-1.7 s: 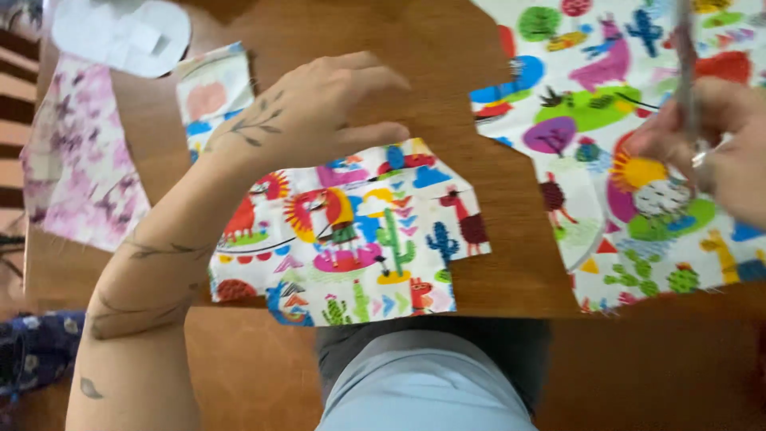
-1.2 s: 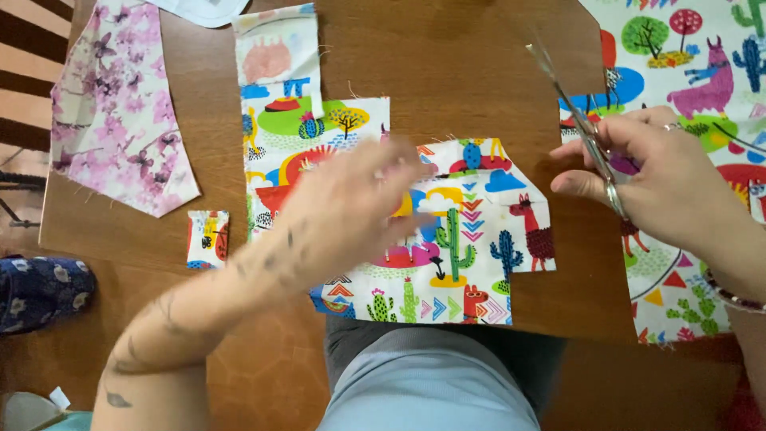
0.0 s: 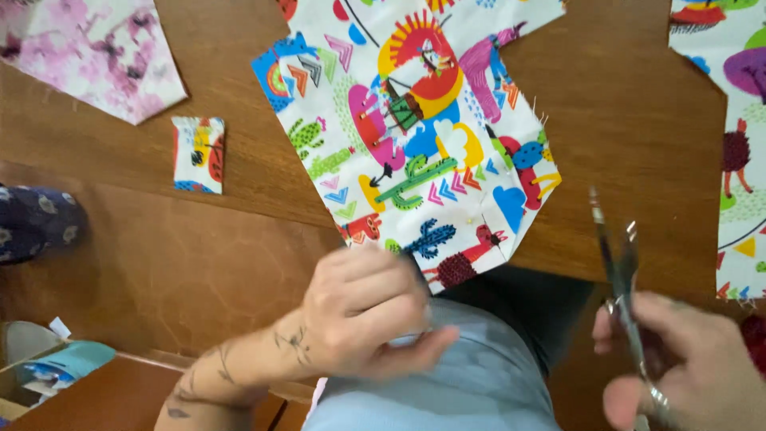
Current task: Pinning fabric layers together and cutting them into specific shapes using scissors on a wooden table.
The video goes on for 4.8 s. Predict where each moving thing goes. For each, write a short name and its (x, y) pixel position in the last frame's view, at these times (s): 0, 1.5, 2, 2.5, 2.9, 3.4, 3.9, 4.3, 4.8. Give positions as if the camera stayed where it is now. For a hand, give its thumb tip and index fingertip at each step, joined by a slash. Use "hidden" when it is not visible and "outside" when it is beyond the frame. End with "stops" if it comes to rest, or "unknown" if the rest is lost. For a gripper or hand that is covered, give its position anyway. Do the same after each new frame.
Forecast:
metal scissors: (625, 309) (512, 269) (484, 289) (485, 290) (502, 319) (509, 323) (494, 303) stops
pinned llama-print fabric layers: (407, 102) (406, 88) (381, 74) (390, 55) (386, 52) (381, 48) (386, 48) stops
left hand: (455, 321)/(411, 314) (429, 204)/(427, 177) (387, 190)/(413, 183) (427, 167)/(444, 161) (420, 163)/(438, 153) (418, 143)/(434, 143) (417, 147)/(437, 143) (410, 156)/(442, 136) (417, 183)/(441, 139)
right hand: (620, 403)/(601, 335) (520, 326)/(521, 314) (463, 348)/(474, 336) (445, 336)/(467, 357) (460, 393)/(477, 384) (460, 388)/(482, 391) (460, 352)/(469, 359) (445, 352)/(467, 363) (443, 363)/(466, 362)

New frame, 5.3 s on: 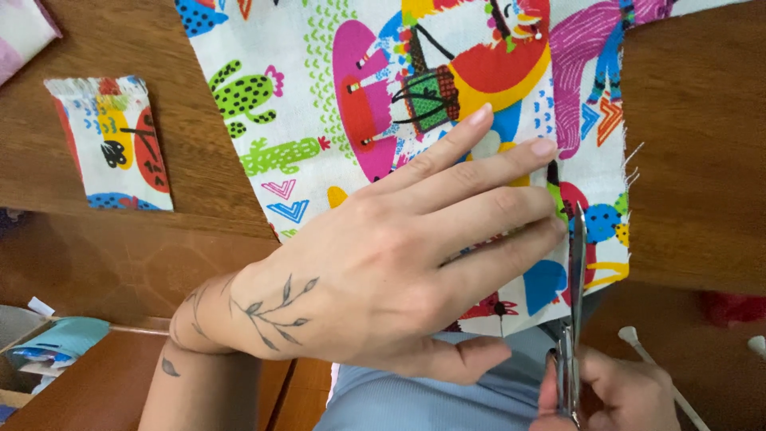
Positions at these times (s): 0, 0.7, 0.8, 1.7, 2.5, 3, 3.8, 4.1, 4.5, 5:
metal scissors: (571, 329) (568, 322) (567, 321) (566, 298) (573, 302) (567, 295) (571, 278) (570, 274) (560, 271) (556, 243)
pinned llama-print fabric layers: (443, 84) (450, 64) (456, 60) (444, 1) outside outside outside outside outside outside
left hand: (523, 337)/(559, 236) (528, 315)/(561, 228) (529, 319)/(560, 227) (531, 247)/(544, 176) (518, 240)/(534, 167) (524, 256)/(533, 168) (507, 265)/(537, 167) (505, 272)/(533, 170) (515, 267)/(538, 143) (513, 232)/(518, 48)
right hand: (523, 422)/(551, 410) (529, 403)/(557, 400) (530, 404)/(558, 403) (531, 393)/(559, 380) (529, 395)/(557, 385) (519, 377)/(553, 372) (520, 368)/(552, 363) (532, 349)/(560, 366) (515, 363)/(551, 355) (523, 343)/(541, 329)

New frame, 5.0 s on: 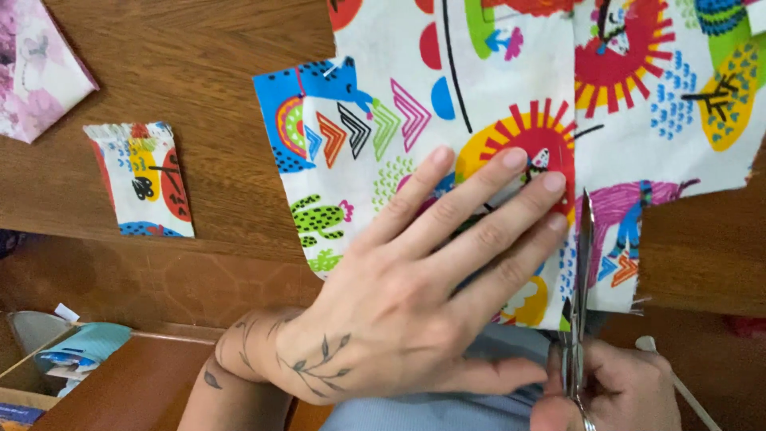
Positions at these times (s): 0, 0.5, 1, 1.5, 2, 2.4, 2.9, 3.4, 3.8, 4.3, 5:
metal scissors: (576, 321) (579, 323) (575, 295) (578, 284) (552, 318) (561, 294) (560, 294) (559, 287) (565, 267) (571, 271) hidden
pinned llama-print fabric layers: (497, 150) (490, 134) (490, 113) (495, 107) (503, 164) (522, 156) (520, 155) (521, 143) (535, 126) (546, 115) hidden
left hand: (554, 376)/(563, 217) (547, 381)/(561, 208) (533, 358)/(547, 205) (526, 334)/(547, 210) (517, 188)/(548, 129) (555, 244)/(568, 147) (546, 236)/(564, 144) (549, 239)/(568, 137) (554, 248)/(566, 139) (573, 252)/(585, 131) unknown
right hand: (543, 418)/(557, 396) (532, 414)/(560, 394) (533, 366)/(554, 375) (528, 359)/(561, 358) (511, 395)/(528, 387) (520, 383)/(527, 374) (506, 371)/(541, 368) (513, 366)/(531, 366) (521, 339)/(549, 334) (513, 325)/(515, 342) unknown

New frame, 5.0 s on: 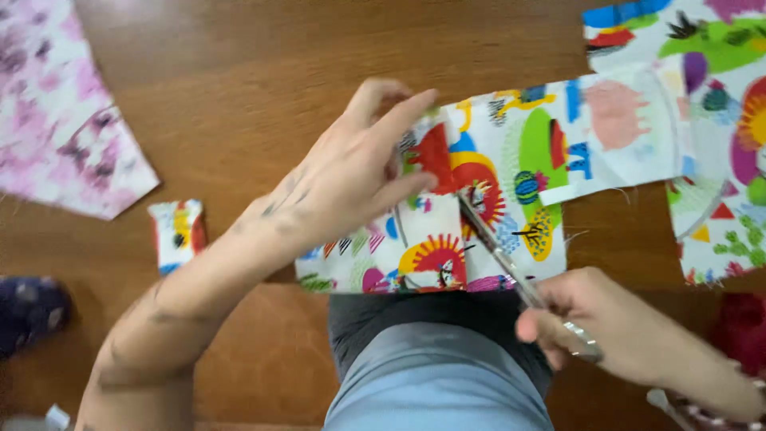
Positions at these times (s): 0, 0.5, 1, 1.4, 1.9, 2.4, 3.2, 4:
metal scissors: (524, 285) (550, 259) (564, 218) (540, 199) (525, 190) (525, 189) (488, 195) (485, 196)
pinned llama-print fabric layers: (455, 215) (431, 204) (415, 183) (392, 189) (383, 188) (382, 188) (374, 196) (376, 197)
left hand: (427, 183)/(428, 98) (412, 156)/(387, 144) (425, 149)/(438, 155) (413, 170)/(410, 148) (407, 168)/(404, 145) (405, 167)/(404, 146) stops
right hand: (512, 324)/(542, 350) (598, 295)/(605, 312) (588, 281)/(612, 234) (585, 260)/(590, 178) (571, 239)/(566, 170) (560, 225)/(566, 166) (529, 225)/(527, 174) (517, 214)/(525, 179)

